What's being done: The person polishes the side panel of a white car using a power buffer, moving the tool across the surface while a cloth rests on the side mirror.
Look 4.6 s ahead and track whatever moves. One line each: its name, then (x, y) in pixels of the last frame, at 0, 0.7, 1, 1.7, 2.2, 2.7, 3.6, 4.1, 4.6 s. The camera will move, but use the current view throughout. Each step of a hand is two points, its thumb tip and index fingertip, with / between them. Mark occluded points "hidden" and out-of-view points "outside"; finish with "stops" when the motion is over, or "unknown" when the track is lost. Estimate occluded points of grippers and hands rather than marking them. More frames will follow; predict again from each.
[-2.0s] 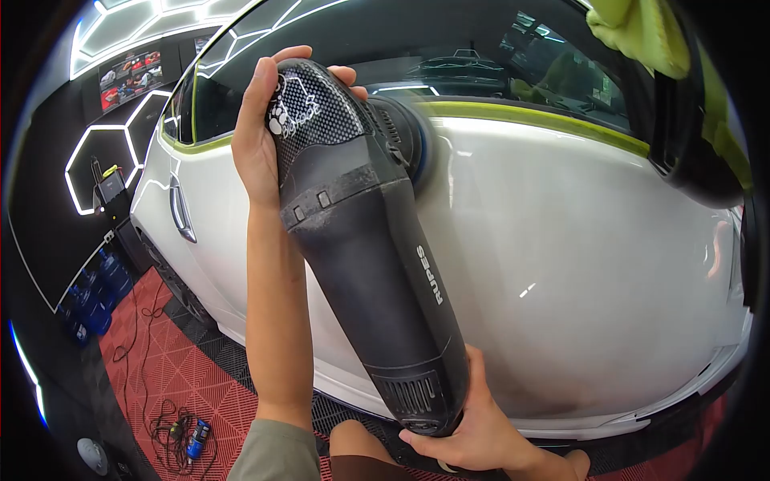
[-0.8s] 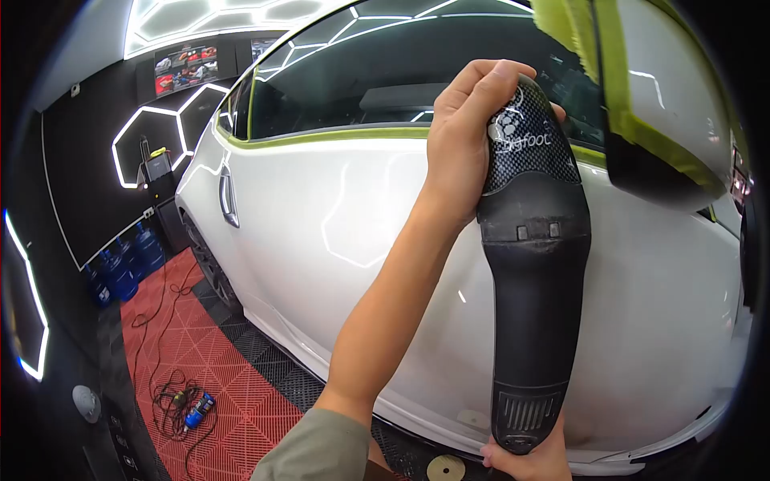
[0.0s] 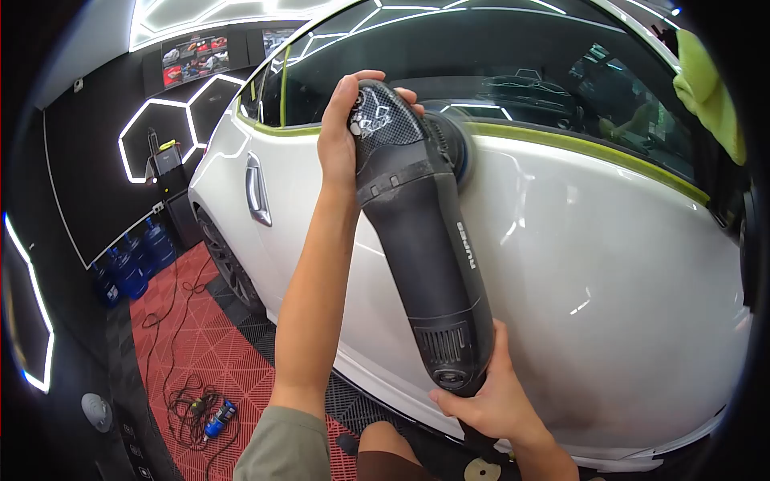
black Rupes power buffer: (415, 222) (354, 304) (368, 340) (443, 399) (591, 433) (684, 428) (695, 405) (548, 391) (410, 341)
left hand: (342, 76)/(380, 70) (279, 212)/(304, 199) (284, 272)/(309, 260) (372, 370)/(411, 357) (637, 443)/(644, 416) unknown
right hand: (435, 388)/(474, 320) (393, 431)/(428, 373) (405, 449)/(438, 397) (460, 472)/(486, 431) outside/(571, 457) outside/(638, 462) outside/(610, 467) outside/(540, 445) (413, 447)/(448, 400)

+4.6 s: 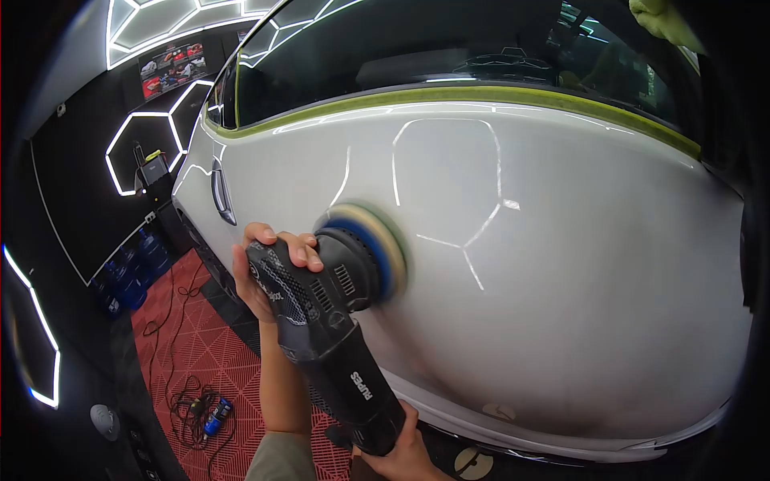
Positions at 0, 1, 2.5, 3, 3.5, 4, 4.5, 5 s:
black Rupes power buffer: (331, 331) (517, 395) hidden hidden (685, 383) (469, 319) (310, 258) (266, 228)
left hand: (231, 243)/(267, 236) (403, 237)/(489, 222) unknown
right hand: (360, 443)/(397, 395) outside/(529, 440) outside unknown

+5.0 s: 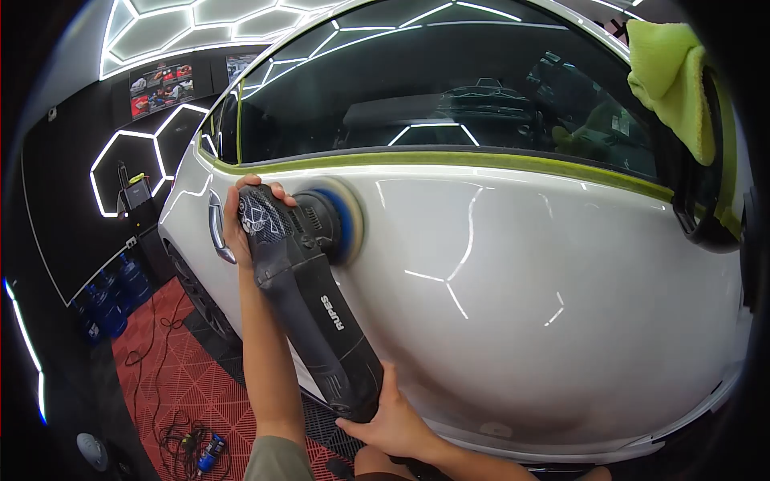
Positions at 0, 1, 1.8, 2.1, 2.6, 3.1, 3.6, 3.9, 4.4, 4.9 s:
black Rupes power buffer: (307, 283) (626, 304) (522, 305) (365, 301) (539, 383) (684, 367) (712, 360) (720, 353) hidden hidden
left hand: (229, 187)/(257, 176) (639, 117)/(660, 128) (435, 115)/(486, 117) (252, 176)/(286, 160) (434, 256)/(486, 240) (704, 270)/(709, 253) (738, 274)/(732, 252) unknown
right hand: (340, 419)/(375, 359) (562, 471)/(590, 390) (509, 461)/(531, 386) (423, 438)/(444, 365) outside/(564, 421) (646, 473)/(653, 413) (675, 459)/(679, 406) (683, 454)/(687, 405) unknown

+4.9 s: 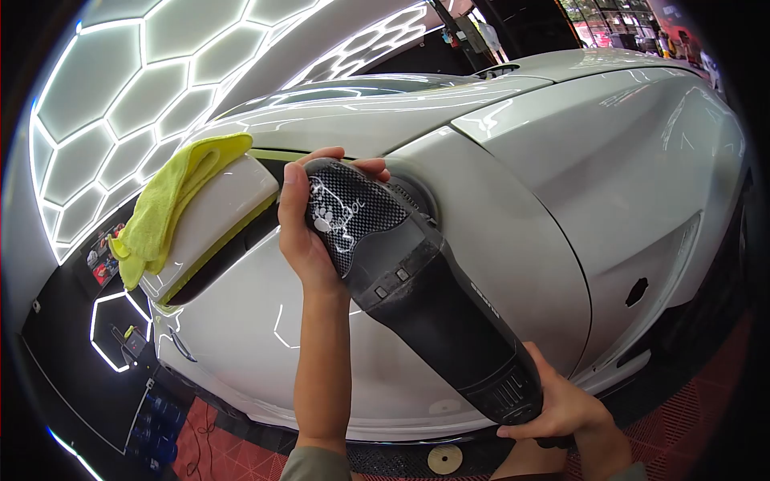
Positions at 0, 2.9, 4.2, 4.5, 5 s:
black Rupes power buffer: (411, 277) (299, 414) (273, 405) (322, 406) (499, 388)
left hand: (281, 167)/(340, 145) (226, 412)/(239, 402) (203, 393)/(218, 382) (234, 395)/(264, 383) (477, 399)/(494, 360)
right hand: (498, 432)/(503, 346) (375, 473)/(387, 435) (337, 470)/(344, 436) (384, 475)/(394, 432) (496, 467)/(518, 417)

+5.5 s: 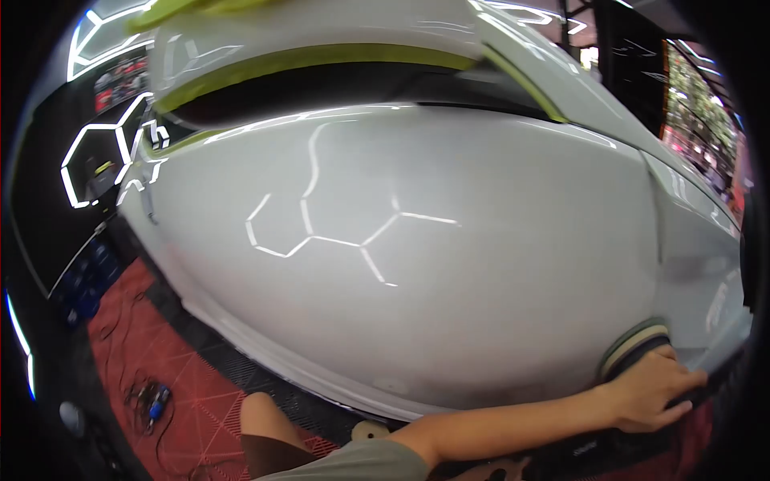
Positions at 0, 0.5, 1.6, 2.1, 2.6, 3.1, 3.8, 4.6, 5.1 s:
black Rupes power buffer: (632, 403) (524, 364) (176, 276) (163, 252) (221, 287) (352, 345) (571, 394) (631, 395) (514, 333)
left hand: (677, 408)/(694, 379) (469, 410)/(531, 345) (134, 243)/(148, 223) (130, 216)/(142, 195) (160, 229)/(180, 199) (237, 256)/(281, 209) (650, 366)/(653, 306) (693, 343)/(705, 298) (465, 196)/(506, 141)
right hand: outside/(516, 450) (399, 474)/(437, 436) (197, 361)/(224, 331) (177, 343)/(204, 307) (250, 416)/(281, 359) outside/(415, 415) outside outside/(522, 476) outside

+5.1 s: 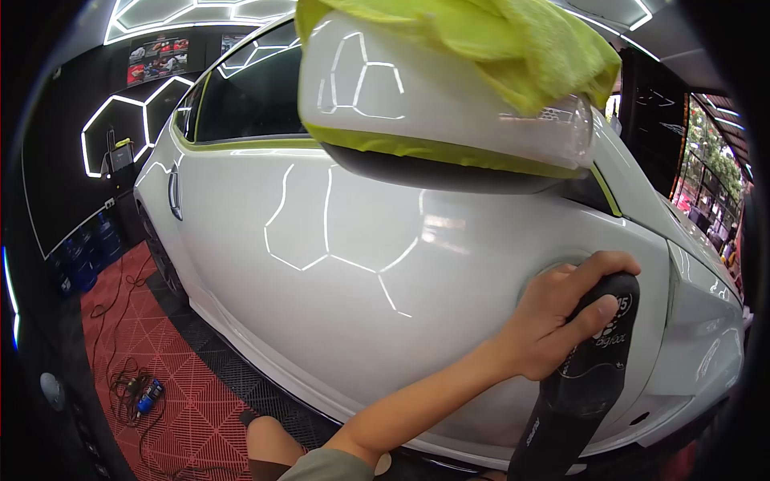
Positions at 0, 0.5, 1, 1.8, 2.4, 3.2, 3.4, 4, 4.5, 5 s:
black Rupes power buffer: (580, 379) (341, 319) (219, 259) (209, 234) (309, 281) (481, 362) (538, 366) (634, 369) (649, 354) (610, 344)
left hand: (612, 305)/(624, 261) (254, 221)/(298, 188) (174, 203)/(194, 181) (173, 181)/(191, 160) (242, 191)/(281, 159) (437, 266)/(472, 233) (555, 262)/(557, 263) (698, 285)/(685, 288) (698, 271)/(682, 267) (655, 240)/(635, 238)
right hand: outside (347, 462)/(377, 428) (239, 378)/(278, 336) (214, 348)/(252, 301) (320, 435)/(364, 373) outside/(494, 424) outside/(524, 429) outside/(575, 436) outside/(580, 435) (538, 478)/(574, 411)

